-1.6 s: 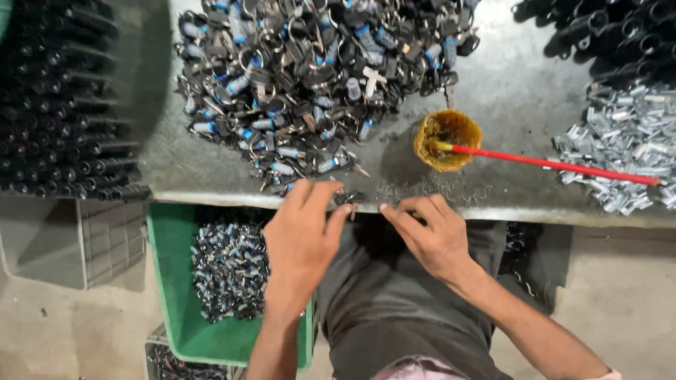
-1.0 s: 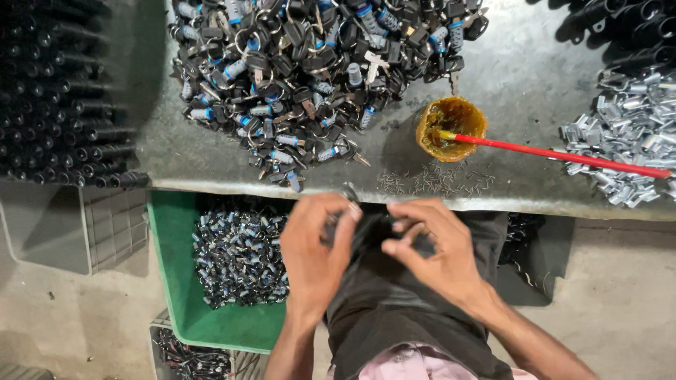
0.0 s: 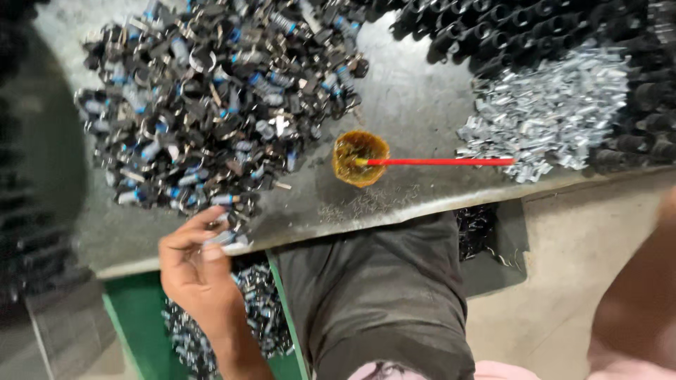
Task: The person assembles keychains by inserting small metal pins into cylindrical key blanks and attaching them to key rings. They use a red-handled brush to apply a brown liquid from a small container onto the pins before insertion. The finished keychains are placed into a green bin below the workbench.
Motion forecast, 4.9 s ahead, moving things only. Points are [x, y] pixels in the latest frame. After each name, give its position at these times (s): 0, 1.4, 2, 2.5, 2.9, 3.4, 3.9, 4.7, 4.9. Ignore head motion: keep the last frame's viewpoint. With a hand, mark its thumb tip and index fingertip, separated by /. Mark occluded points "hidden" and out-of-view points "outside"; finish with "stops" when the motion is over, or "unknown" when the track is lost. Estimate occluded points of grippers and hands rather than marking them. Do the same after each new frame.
red-handled brush: [435, 161] [435, 161] [435, 161] [435, 161] [453, 172] [424, 180] stops
grey-blue lock cylinder with keys: [226, 237] [290, 270] [317, 278] [334, 278] [326, 201] [294, 293] hidden hidden hidden
grey-blue lock cylinder with keys: [229, 240] [229, 240] [229, 240] [229, 240] [229, 240] [229, 240] [246, 230] [322, 267] [327, 265]
left hand: [221, 236]/[218, 228] [300, 273]/[305, 256] [324, 281]/[331, 266] [331, 280]/[343, 263] [321, 211]/[331, 202] [294, 294]/[306, 272] [256, 233]/[244, 237] [322, 268]/[338, 261] [331, 273]/[333, 256]

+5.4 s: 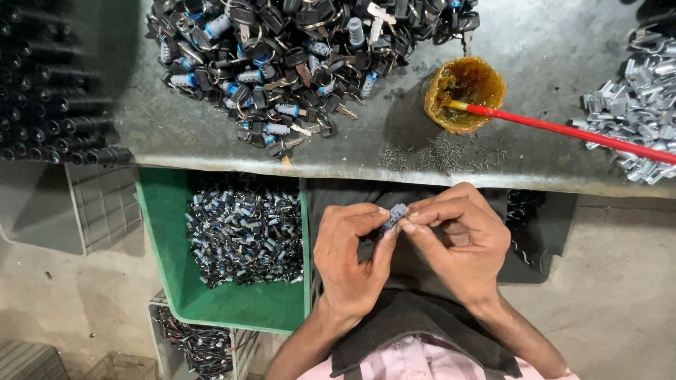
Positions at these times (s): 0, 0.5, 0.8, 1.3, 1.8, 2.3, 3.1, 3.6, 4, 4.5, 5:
red-handled brush: [562, 130] [562, 130] [592, 139] [587, 147] [564, 126] stops
grey-blue lock cylinder with keys: [395, 215] [406, 213] [416, 136] [416, 140] hidden hidden hidden hidden hidden hidden hidden
grey-blue lock cylinder with keys: [287, 110] [287, 110] [287, 110] [287, 110] [277, 100] [304, 202] [321, 206] [320, 208] [345, 202] [371, 207] [382, 220]
left hand: [392, 227]/[379, 219] [405, 221]/[389, 210] [415, 151]/[404, 139] [411, 161]/[397, 152] [293, 126]/[295, 110] [322, 203]/[315, 186] [307, 184]/[327, 200] [312, 201]/[331, 197] [334, 196]/[357, 194] [366, 219]/[373, 202] [371, 222]/[386, 208]
right hand: [409, 224]/[419, 218] [479, 198]/[510, 148] [580, 133]/[589, 125] [611, 134]/[610, 135] [450, 188]/[450, 172] [380, 190]/[374, 159] [375, 185]/[363, 163] [371, 185]/[371, 157] [381, 192]/[382, 184] [384, 214]/[391, 207] [408, 225]/[432, 175]

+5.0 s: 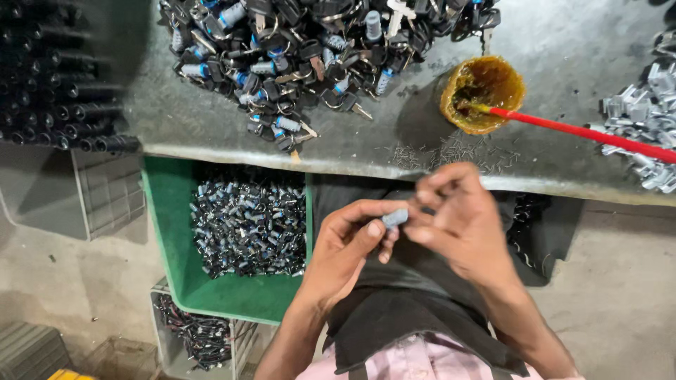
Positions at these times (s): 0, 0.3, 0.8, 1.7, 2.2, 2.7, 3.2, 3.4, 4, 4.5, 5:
red-handled brush: [583, 132] [580, 131] [616, 165] [590, 141] [590, 141] [590, 141] [590, 141] [590, 141] [605, 131] [634, 144] [560, 130]
grey-blue lock cylinder with keys: [394, 218] [413, 163] [445, 150] hidden hidden hidden hidden hidden hidden hidden hidden
grey-blue lock cylinder with keys: [286, 125] [286, 125] [286, 125] [322, 116] [335, 113] [362, 194] [424, 198] [437, 198] [423, 177] [422, 129] [281, 234]
left hand: [383, 221]/[398, 207] [396, 178]/[400, 166] [414, 163]/[429, 154] [305, 134]/[303, 114] [333, 123]/[328, 104] [358, 201]/[365, 191] [413, 207]/[422, 196] [424, 205]/[435, 198] [415, 190]/[416, 175] [401, 139]/[416, 133] [271, 243]/[281, 217]
right hand: [421, 225]/[448, 176] [551, 142]/[577, 126] [633, 156]/[632, 154] [391, 183]/[387, 160] [410, 220]/[416, 215] [422, 217]/[428, 211] [432, 215]/[440, 207] [444, 215]/[451, 205] [557, 159]/[604, 128] [632, 174]/[622, 176] [410, 201]/[412, 169]

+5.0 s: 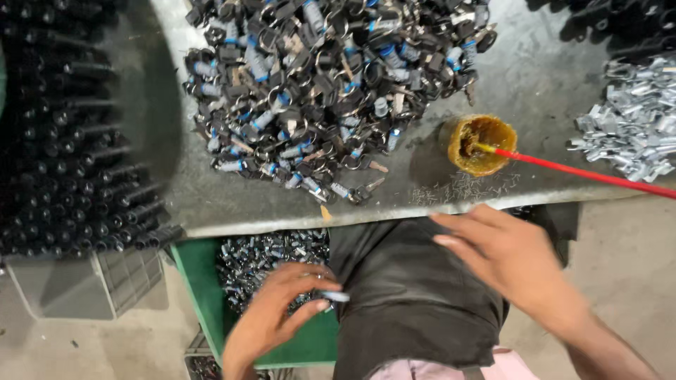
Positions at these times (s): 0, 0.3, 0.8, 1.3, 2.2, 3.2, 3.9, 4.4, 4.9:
red-handled brush: [583, 173] [583, 173] [583, 173] [583, 173] [588, 152] [581, 151] stops
grey-blue lock cylinder with keys: [341, 191] [341, 191] [326, 254] [397, 240] [431, 216] hidden hidden hidden hidden
grey-blue lock cylinder with keys: [313, 186] [313, 186] [313, 186] [313, 186] [313, 186] [313, 186] [342, 201] [328, 196] [406, 242]
left hand: [325, 305]/[328, 278] [318, 228]/[321, 209] [341, 250]/[341, 242] [404, 256]/[405, 234] [427, 233]/[425, 218] [308, 296]/[297, 281] [351, 205]/[326, 192] [333, 203]/[321, 192] [401, 245]/[417, 232]
right hand: [445, 240]/[440, 210] [389, 226]/[384, 193] [407, 238]/[406, 230] [433, 253]/[441, 245] [544, 171]/[577, 145] [391, 246]/[376, 217] [377, 232]/[370, 224] [439, 237]/[446, 240] [434, 249]/[438, 241]

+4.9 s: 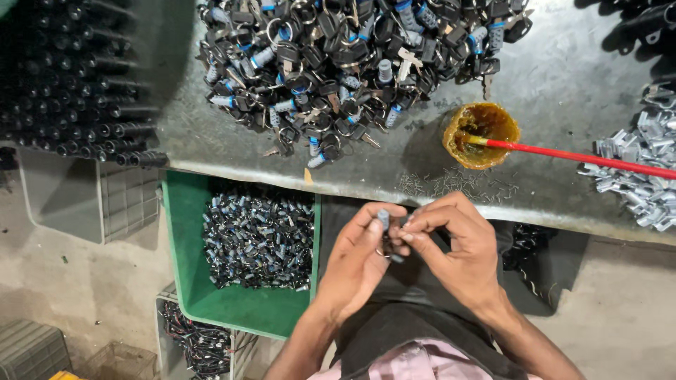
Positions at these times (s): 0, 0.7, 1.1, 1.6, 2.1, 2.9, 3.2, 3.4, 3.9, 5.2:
red-handled brush: [579, 157] [579, 157] [591, 165] [597, 183] [598, 131] stops
grey-blue lock cylinder with keys: [382, 221] [411, 223] [428, 189] [446, 162] hidden hidden hidden hidden hidden hidden
grey-blue lock cylinder with keys: [317, 160] [317, 160] [317, 160] [317, 160] [317, 160] [303, 132] [311, 159] stops
black keys on a ring: hidden hidden hidden hidden hidden [395, 238] [407, 256] [417, 251] [411, 235] [392, 236]
left hand: [375, 220]/[395, 212] [396, 226]/[412, 218] [408, 202]/[411, 190] [417, 173]/[430, 167] [298, 193]/[288, 183] [320, 131]/[304, 112] [310, 113]/[305, 91] [286, 120]/[277, 106] [276, 129]/[269, 102] [286, 158]/[275, 152]
right hand: [408, 234]/[414, 225] [418, 237]/[432, 225] [558, 169]/[577, 154] [612, 187]/[607, 184] [500, 216]/[491, 199] [398, 215]/[374, 227] [398, 226]/[384, 243] [403, 222]/[390, 237] [406, 230]/[388, 226] [387, 247]/[373, 226]

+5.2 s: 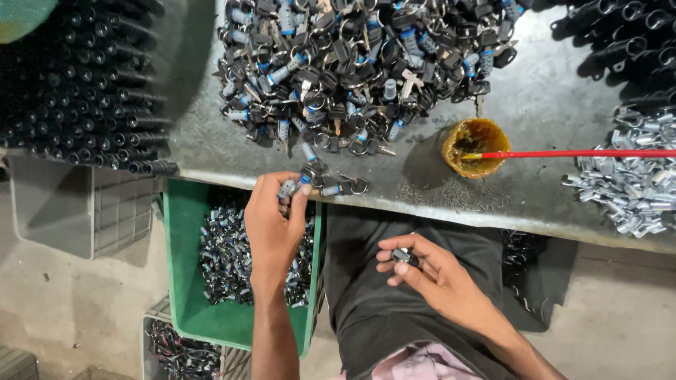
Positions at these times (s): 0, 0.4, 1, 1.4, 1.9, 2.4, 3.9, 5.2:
grey-blue lock cylinder with keys: [287, 190] [276, 172] [278, 148] [329, 162] [322, 137] [312, 137] [369, 198] [414, 235]
black keys on a ring: [404, 256] [516, 248] hidden hidden hidden hidden hidden hidden
left hand: [304, 185]/[293, 180] [282, 168]/[280, 169] [282, 136]/[287, 139] [343, 154]/[328, 157] [385, 142]/[313, 122] [368, 134]/[310, 125] [374, 201]/[371, 191] [408, 247]/[414, 237]
right hand: [399, 267]/[385, 247] [539, 252]/[517, 219] outside [530, 43]/outside [424, 99]/[319, 4] [367, 135]/[275, 57] [418, 231]/[415, 206] [424, 245]/[431, 239]

